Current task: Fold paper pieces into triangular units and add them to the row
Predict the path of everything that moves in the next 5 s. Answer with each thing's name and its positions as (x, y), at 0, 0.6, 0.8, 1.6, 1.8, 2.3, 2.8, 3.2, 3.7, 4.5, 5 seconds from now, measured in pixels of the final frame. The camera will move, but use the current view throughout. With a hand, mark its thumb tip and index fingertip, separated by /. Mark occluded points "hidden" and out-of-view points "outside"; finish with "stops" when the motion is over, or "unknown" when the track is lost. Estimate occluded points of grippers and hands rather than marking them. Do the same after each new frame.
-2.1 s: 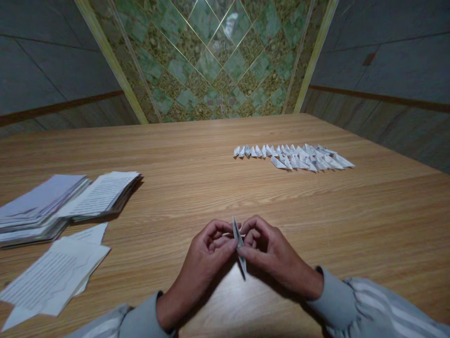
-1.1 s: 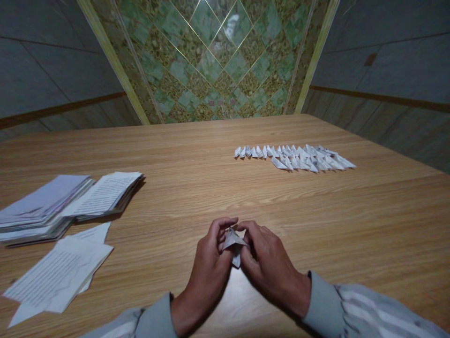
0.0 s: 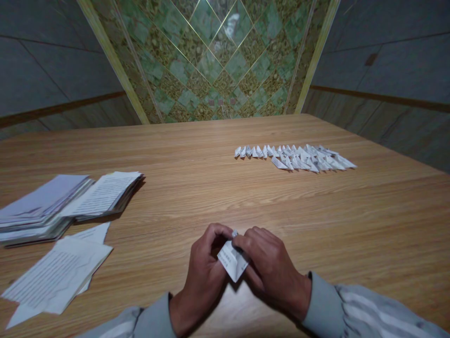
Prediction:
small folded printed paper: (233, 258) (236, 265) (238, 256) (242, 256) (244, 253) (248, 249) (245, 248) (248, 253) (247, 254) (245, 240) (247, 239)
left hand: (235, 247)/(233, 243) (240, 251)/(239, 254) (235, 245)/(237, 239) (241, 243)/(242, 251) (240, 241)/(242, 250) (238, 243)/(240, 243) (235, 236)/(240, 241) (238, 240)/(237, 249) (241, 240)/(240, 252) (245, 239)/(239, 246) (246, 243)/(241, 247)
right hand: (242, 254)/(229, 246) (240, 241)/(241, 245) (244, 234)/(245, 240) (245, 236)/(247, 246) (246, 235)/(248, 245) (249, 227)/(253, 236) (249, 229)/(252, 238) (247, 233)/(249, 241) (246, 230)/(247, 244) (252, 229)/(248, 225) (239, 249)/(240, 249)

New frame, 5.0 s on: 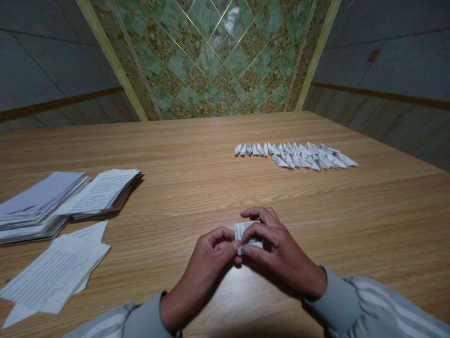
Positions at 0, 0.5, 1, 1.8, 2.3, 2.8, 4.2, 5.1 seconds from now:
small folded printed paper: (247, 238) (249, 235) (249, 235) (253, 246) (254, 254) (251, 253) (241, 244) (252, 245)
left hand: (247, 242)/(241, 245) (245, 240)/(243, 243) (243, 241)/(240, 244) (233, 248)/(240, 250) (238, 251)/(246, 247) (242, 255)/(242, 252) (243, 250)/(253, 235) (244, 240)/(246, 252)
right hand: (239, 248)/(241, 248) (242, 243)/(246, 241) (245, 239)/(245, 223) (260, 235)/(249, 238) (247, 239)/(249, 246) (247, 240)/(246, 247) (241, 244)/(241, 244) (251, 225)/(255, 237)

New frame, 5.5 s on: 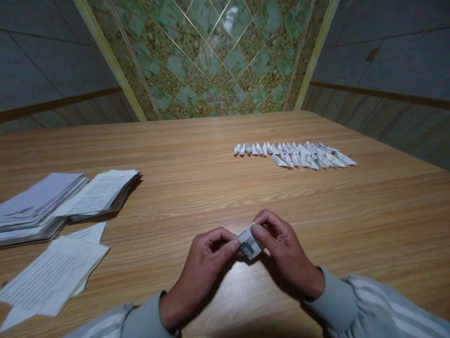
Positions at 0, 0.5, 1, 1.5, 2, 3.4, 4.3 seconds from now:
small folded printed paper: (250, 242) (246, 248) (240, 247) (235, 236) (238, 230) (242, 248) (241, 252)
left hand: (243, 241)/(243, 253) (241, 240)/(237, 252) (240, 238)/(239, 245) (230, 229)/(227, 239) (235, 232)/(230, 236) (237, 240)/(236, 244) (234, 258)/(235, 261)
right hand: (252, 225)/(256, 237) (248, 227)/(244, 238) (244, 237)/(248, 245) (243, 236)/(245, 242) (245, 232)/(247, 236) (250, 272)/(245, 251) (245, 264)/(243, 252)

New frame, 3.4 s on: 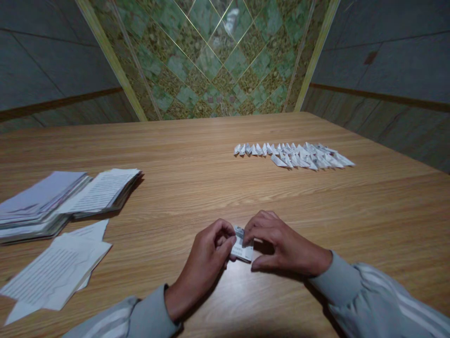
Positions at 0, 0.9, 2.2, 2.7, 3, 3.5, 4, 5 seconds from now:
left hand: (237, 237)/(236, 241) (234, 255)/(235, 259) (226, 246)/(225, 252) (226, 245)/(223, 248) (235, 250)/(238, 250) (234, 257)/(237, 253) (215, 267)/(230, 255) (233, 244)/(235, 239)
right hand: (249, 269)/(245, 249) (245, 261)/(243, 249) (240, 238)/(244, 239) (239, 238)/(244, 238) (241, 237)/(244, 235) (241, 251)/(238, 251) (245, 250)/(242, 251) (244, 244)/(244, 228)

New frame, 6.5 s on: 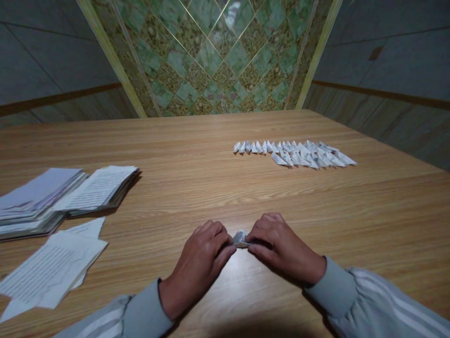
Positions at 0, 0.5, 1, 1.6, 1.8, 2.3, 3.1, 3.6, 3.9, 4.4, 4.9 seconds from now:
small folded printed paper: (240, 239) (241, 238) (242, 238) (242, 238) (243, 237) (239, 237) (241, 241) (237, 230) (238, 238) (242, 227) (244, 238)
left hand: (236, 246)/(231, 251) (234, 240)/(230, 245) (232, 239)/(227, 243) (241, 247)/(242, 241) (241, 242)/(237, 242) (243, 241)/(243, 244) (235, 235)/(237, 241) (240, 237)/(237, 230) (242, 242)/(237, 248) (241, 233)/(241, 230) (240, 238)/(237, 239)
right hand: (247, 246)/(246, 247) (249, 241)/(254, 245) (252, 240)/(255, 243) (250, 241)/(248, 238) (249, 241)/(247, 239) (243, 240)/(247, 243) (245, 235)/(247, 243) (250, 227)/(253, 238) (244, 238)/(244, 241) (248, 226)/(252, 237) (243, 232)/(248, 242)

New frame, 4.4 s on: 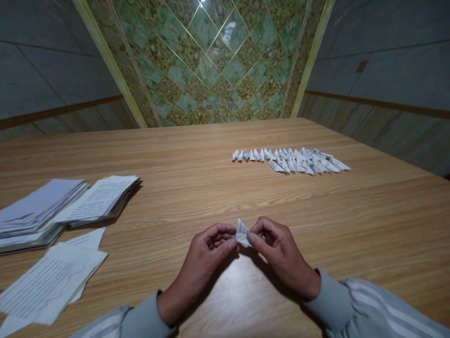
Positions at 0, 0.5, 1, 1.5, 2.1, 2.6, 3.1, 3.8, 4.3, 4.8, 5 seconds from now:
small folded printed paper: (242, 234) (244, 245) (240, 247) (240, 244) (240, 243) (235, 241) (234, 238) (235, 246) (240, 248) stops
left hand: (241, 240)/(241, 237) (240, 245)/(237, 247) (241, 246)/(239, 245) (243, 252)/(239, 243) (243, 250)/(238, 240) (236, 243)/(233, 234) (234, 239)/(232, 237) (242, 250)/(237, 242) (245, 250)/(244, 260) (244, 249)/(241, 261) (243, 247)/(243, 255)
right hand: (248, 233)/(252, 244) (243, 240)/(248, 250) (241, 240)/(237, 239) (238, 246)/(238, 238) (237, 243)/(239, 236) (246, 242)/(238, 233) (247, 245)/(234, 245) (238, 247)/(240, 243) (242, 237)/(246, 243) (241, 236)/(250, 251) (243, 235)/(248, 249)

